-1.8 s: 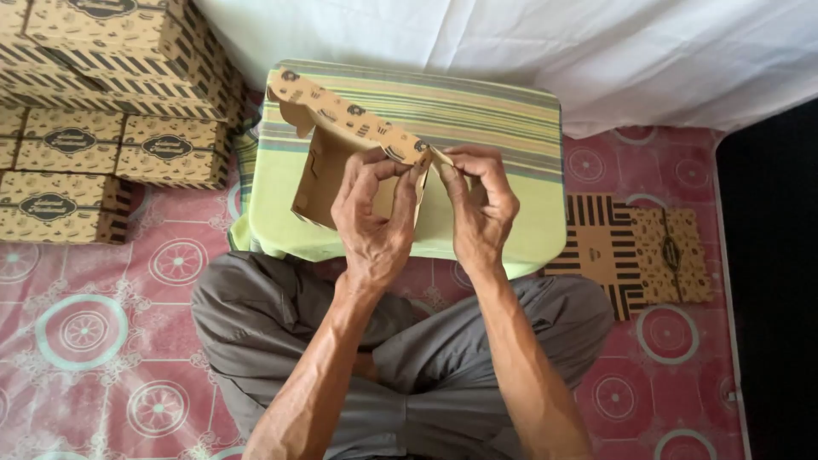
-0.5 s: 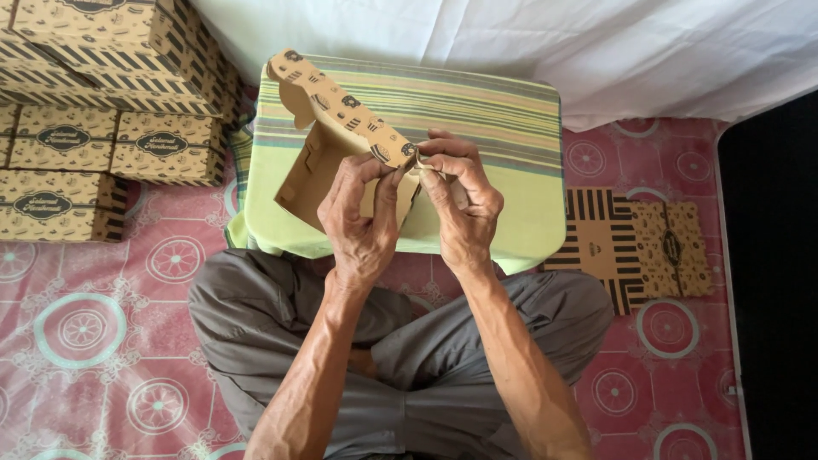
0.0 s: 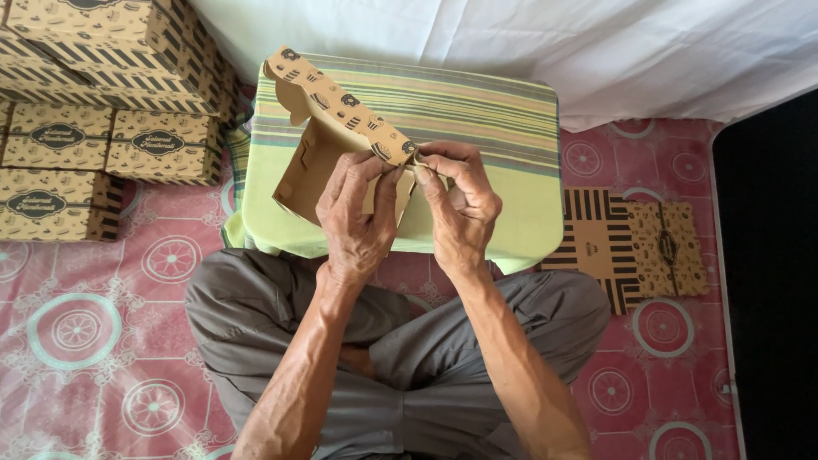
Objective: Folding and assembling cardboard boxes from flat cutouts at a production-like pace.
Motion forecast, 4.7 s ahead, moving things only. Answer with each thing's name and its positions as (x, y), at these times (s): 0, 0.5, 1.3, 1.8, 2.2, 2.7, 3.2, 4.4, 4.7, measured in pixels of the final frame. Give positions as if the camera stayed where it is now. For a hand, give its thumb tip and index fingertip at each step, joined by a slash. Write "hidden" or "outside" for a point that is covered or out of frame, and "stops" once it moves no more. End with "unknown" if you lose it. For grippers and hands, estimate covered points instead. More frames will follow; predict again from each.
printed kraft cardboard box: (340, 156) (339, 157) (338, 157) (339, 158) (338, 154) (332, 151) (334, 127) (345, 130) (348, 130)
left hand: (396, 165)/(396, 167) (404, 170)/(401, 177) (397, 177)/(398, 181) (399, 179)/(397, 184) (398, 172)/(398, 170) (400, 146)/(397, 152) (402, 127)/(403, 135) (408, 125)/(410, 132) (417, 126)/(416, 129)
right hand: (416, 168)/(415, 161) (421, 168)/(418, 161) (425, 168)/(419, 164) (416, 172)/(414, 167) (419, 169)/(415, 163) (419, 154)/(418, 145) (432, 133)/(430, 129) (429, 146)/(430, 134) (438, 145)/(439, 133)

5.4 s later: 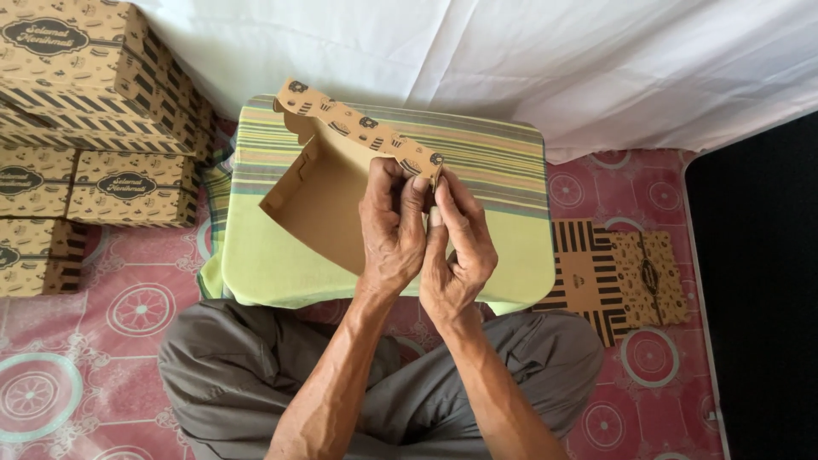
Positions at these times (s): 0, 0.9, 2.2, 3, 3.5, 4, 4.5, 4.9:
printed kraft cardboard box: (345, 181) (363, 180) (376, 196) (366, 206) (366, 215) (371, 221) (370, 215) (367, 215)
left hand: (423, 177)/(420, 184) (366, 198)/(367, 195) (293, 148)/(284, 168) (303, 233)/(321, 209) (292, 256)/(313, 226) (295, 266)/(315, 234) (299, 265)/(311, 239) (314, 266)/(314, 242)
right hand: (436, 211)/(435, 184) (452, 145)/(448, 131) (450, 143)/(448, 146) (434, 220)/(416, 207) (435, 249)/(413, 222) (442, 255)/(421, 233) (441, 254)/(419, 233) (387, 258)/(377, 215)

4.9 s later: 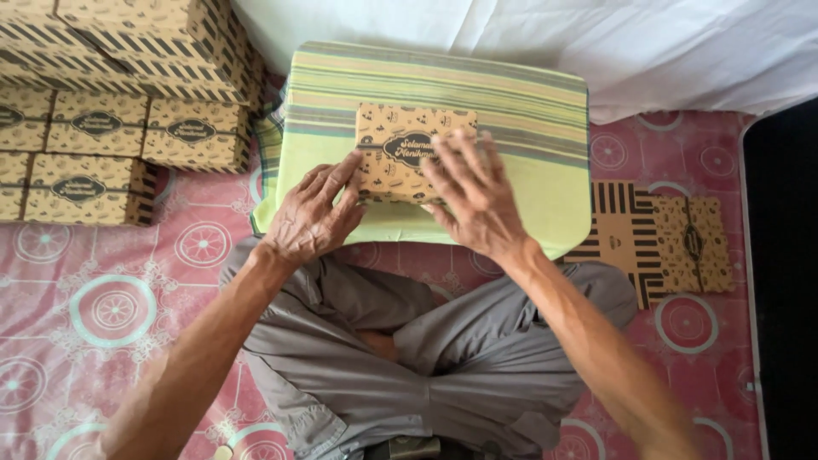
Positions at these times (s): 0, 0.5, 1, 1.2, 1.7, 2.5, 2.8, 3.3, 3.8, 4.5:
left hand: (361, 198)/(362, 176) (417, 192)/(431, 177) (329, 184)/(329, 172) (357, 133)/(357, 118) (475, 110)/(474, 113) (347, 99)/(335, 104) (372, 131)/(352, 164) (371, 95)/(358, 118) (362, 145)/(349, 182) (427, 188)/(436, 180)
right hand: (429, 200)/(423, 157) (429, 188)/(419, 147) (435, 189)/(421, 153) (433, 189)/(422, 153) (432, 188)/(422, 152) (430, 193)/(418, 154) (431, 190)/(418, 150) (432, 190)/(419, 153) (439, 190)/(422, 155) (446, 193)/(436, 181)

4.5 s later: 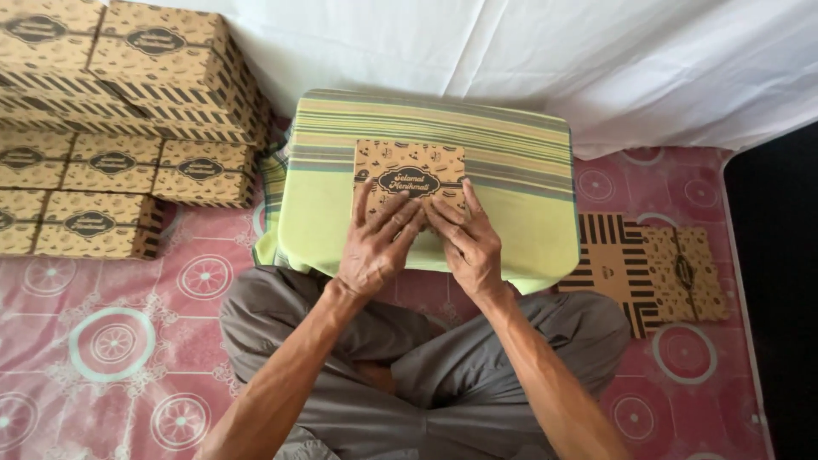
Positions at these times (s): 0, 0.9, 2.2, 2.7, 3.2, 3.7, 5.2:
printed kraft cardboard box: (409, 183) (402, 184) (165, 255) (170, 246) (172, 248) (150, 240) hidden
left hand: (416, 221)/(424, 213) (371, 168)/(354, 137) (182, 286)/(175, 291) (173, 262)/(166, 276) (173, 266)/(154, 283) (196, 254)/(140, 233) (352, 187)/(356, 161)
right hand: (434, 224)/(424, 214) (452, 152)/(441, 139) (234, 221)/(234, 191) (266, 222)/(262, 217) (261, 224)/(259, 220) (263, 222)/(263, 218) (533, 260)/(560, 240)

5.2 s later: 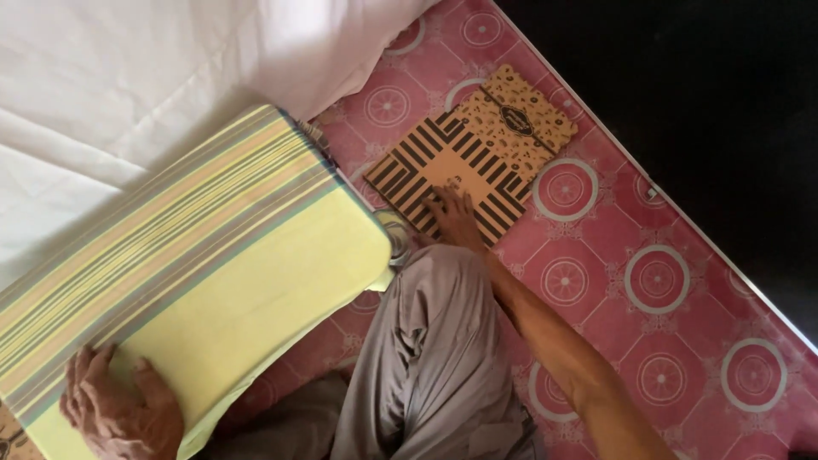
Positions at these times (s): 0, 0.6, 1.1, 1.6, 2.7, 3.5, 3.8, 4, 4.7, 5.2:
flat cardboard box cutout: (473, 161) (476, 173) (473, 180) (483, 173) (483, 40) (441, 135) (302, 284) (251, 309) (56, 328) (144, 245)
left hand: (138, 368)/(109, 350) (138, 362)/(113, 344) (139, 364)/(113, 343) (137, 364)/(109, 345) (160, 361)/(131, 346) (363, 368)/(377, 339) (266, 404)/(278, 390) (190, 414)/(187, 419) outside outside
right hand: (413, 238)/(424, 200) (423, 245)/(432, 218) (442, 234)/(440, 221) (461, 208)/(463, 207) (589, 12)/outside (483, 229)/(476, 203) (307, 393)/(302, 388) outside (139, 243)/outside (138, 191)/(90, 162)

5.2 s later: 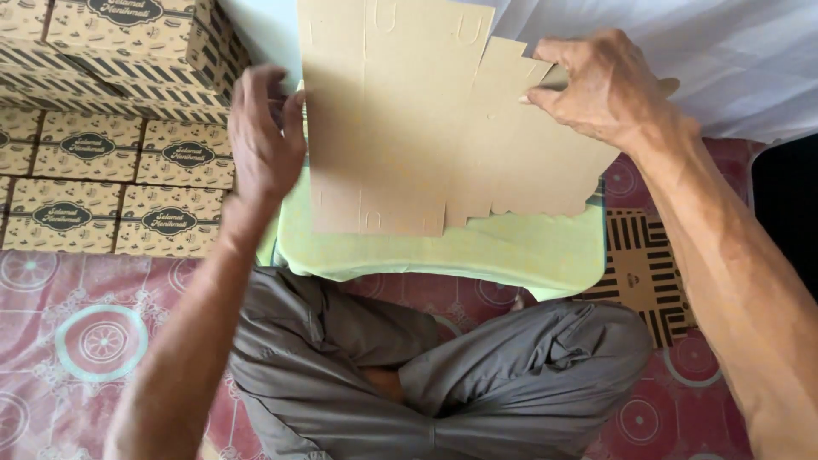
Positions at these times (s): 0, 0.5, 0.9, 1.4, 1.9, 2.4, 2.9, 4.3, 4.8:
flat cardboard box cutout: (454, 125) (447, 142) stops
left hand: (297, 90)/(283, 74) (429, 237)/(424, 206) (354, 228)/(364, 191) (350, 218)/(370, 190) (364, 199)/(364, 192) (351, 192)/(368, 182) (345, 166)/(352, 138) (360, 214)/(327, 192) (371, 212)/(361, 214)
right hand: (536, 94)/(532, 52) (494, 131)/(491, 64) (425, 241)/(421, 195) (425, 234)/(421, 211) (405, 232)/(403, 201) (396, 242)/(393, 206) (404, 226)/(383, 203) (408, 234)/(403, 210) (402, 231)/(399, 207)

